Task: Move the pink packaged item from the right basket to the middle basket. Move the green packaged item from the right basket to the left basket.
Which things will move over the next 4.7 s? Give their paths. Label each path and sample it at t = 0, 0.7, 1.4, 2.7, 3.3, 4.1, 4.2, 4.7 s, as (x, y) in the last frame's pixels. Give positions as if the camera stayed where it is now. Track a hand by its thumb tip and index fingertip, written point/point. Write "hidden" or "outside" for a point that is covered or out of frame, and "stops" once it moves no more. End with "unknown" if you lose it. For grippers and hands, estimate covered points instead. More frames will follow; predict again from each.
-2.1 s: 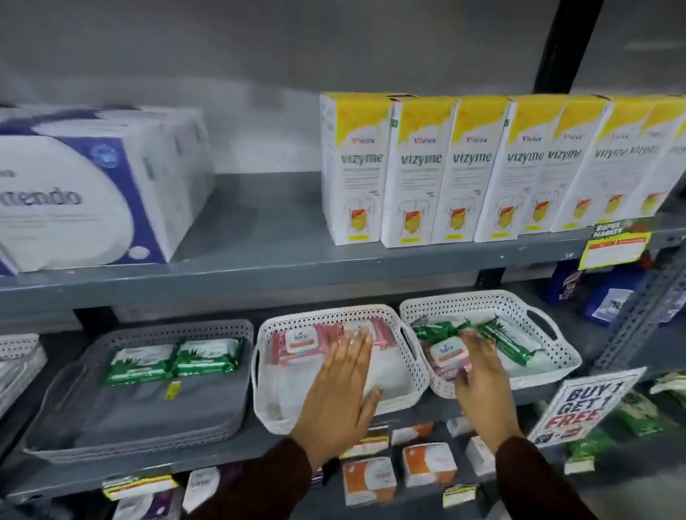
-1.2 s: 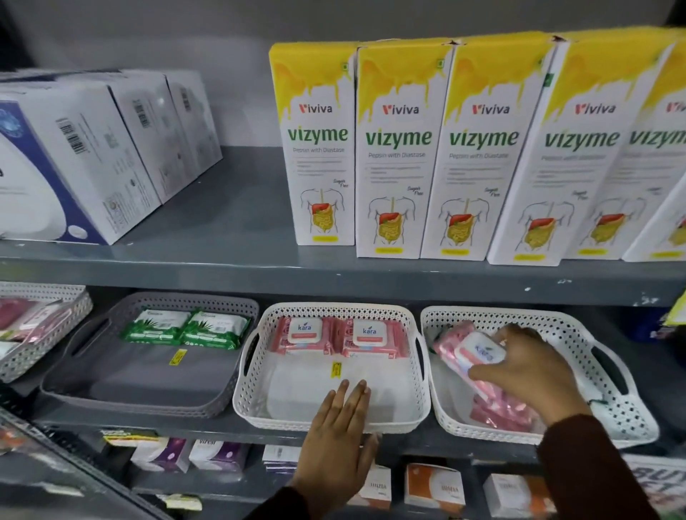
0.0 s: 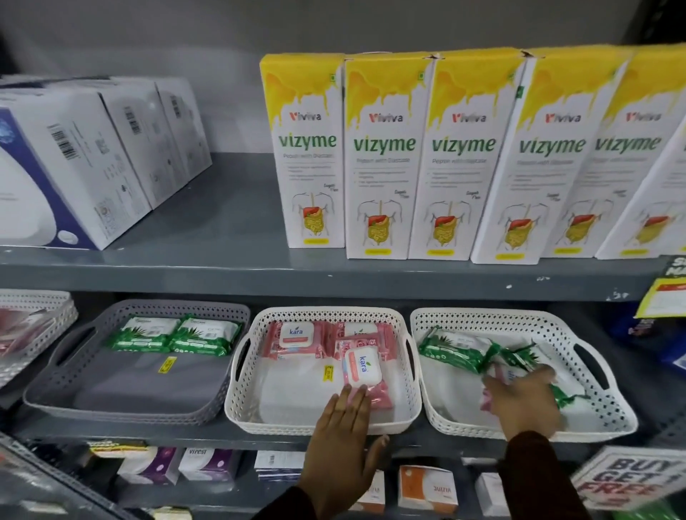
pink Kara wipes pack: (506, 388) (270, 363) (289, 366) stops
green and white wipes pack: (458, 350) (458, 350) (448, 346) (177, 338) (186, 366) stops
green and white wipes pack: (547, 371) (547, 371) (547, 371) (547, 371) (547, 371) (514, 366) (514, 369) (367, 338)
left hand: (385, 438)/(369, 398) (273, 430)/(265, 383) (376, 436)/(362, 394) (144, 422)/(142, 387) (239, 417)/(241, 376) (375, 426)/(366, 390) (378, 428)/(370, 389) (245, 420)/(243, 385)
right hand: (484, 378)/(525, 385) (292, 392)/(285, 353) (442, 354)/(437, 331) (159, 360)/(179, 339) (313, 348)/(306, 343) (501, 382)/(529, 375) (498, 383)/(525, 378) (359, 368)/(368, 338)

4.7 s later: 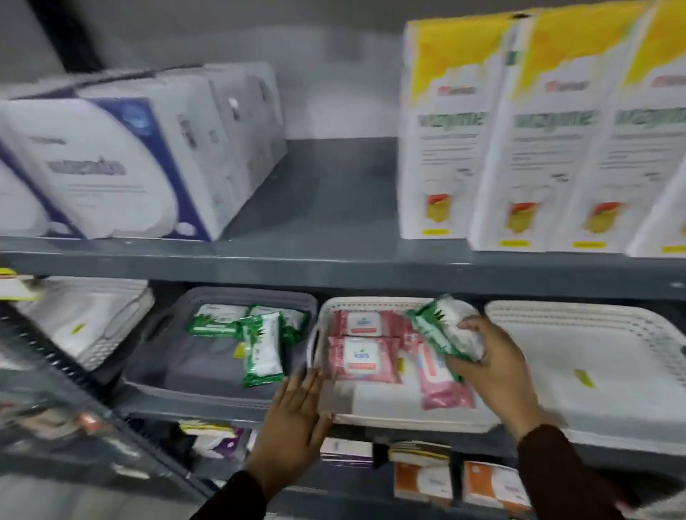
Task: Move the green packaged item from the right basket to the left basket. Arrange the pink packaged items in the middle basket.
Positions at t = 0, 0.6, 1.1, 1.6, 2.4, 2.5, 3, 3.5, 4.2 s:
pink Kara wipes pack: (439, 376) (439, 376) (439, 376) (432, 364) (433, 366) (432, 366) (436, 368) (444, 368) (428, 366)
green and white wipes pack: (447, 331) (206, 333) (206, 341) stops
left hand: (331, 410)/(323, 374) (188, 402)/(194, 377) (201, 368)/(205, 386) (351, 369)/(359, 343) (418, 391)/(421, 360) (424, 391)/(421, 360) (353, 363)/(351, 335) (357, 368)/(361, 333) (381, 336)/(374, 308)
right hand: (446, 363)/(457, 333) (219, 324)/(200, 329) (280, 347)/(273, 333) (413, 368)/(441, 364) (439, 380)/(441, 348) (446, 378)/(446, 347) (372, 380)/(368, 348) (397, 365)/(396, 332) (424, 333)/(427, 309)

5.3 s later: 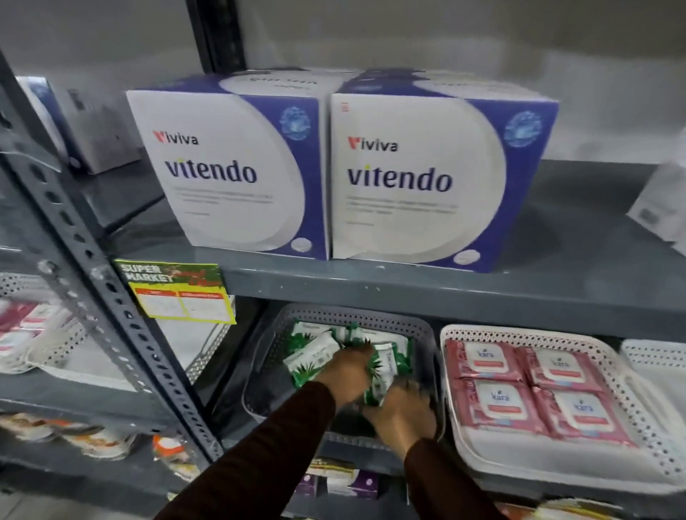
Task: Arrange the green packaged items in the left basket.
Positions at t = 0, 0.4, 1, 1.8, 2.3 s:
green and white wipes pack: (381, 373) (372, 385) (383, 387) (371, 388) (367, 387)
green and white wipes pack: (312, 358) (312, 358) (311, 381) stops
left hand: (358, 369)/(372, 347) (349, 399)/(348, 399) (309, 380)/(316, 370) (326, 346)/(329, 324) (328, 348)/(325, 320)
right hand: (356, 406)/(394, 389) (394, 410)/(383, 388) (354, 393)/(335, 363) (357, 353)/(357, 331) (353, 353)/(361, 331)

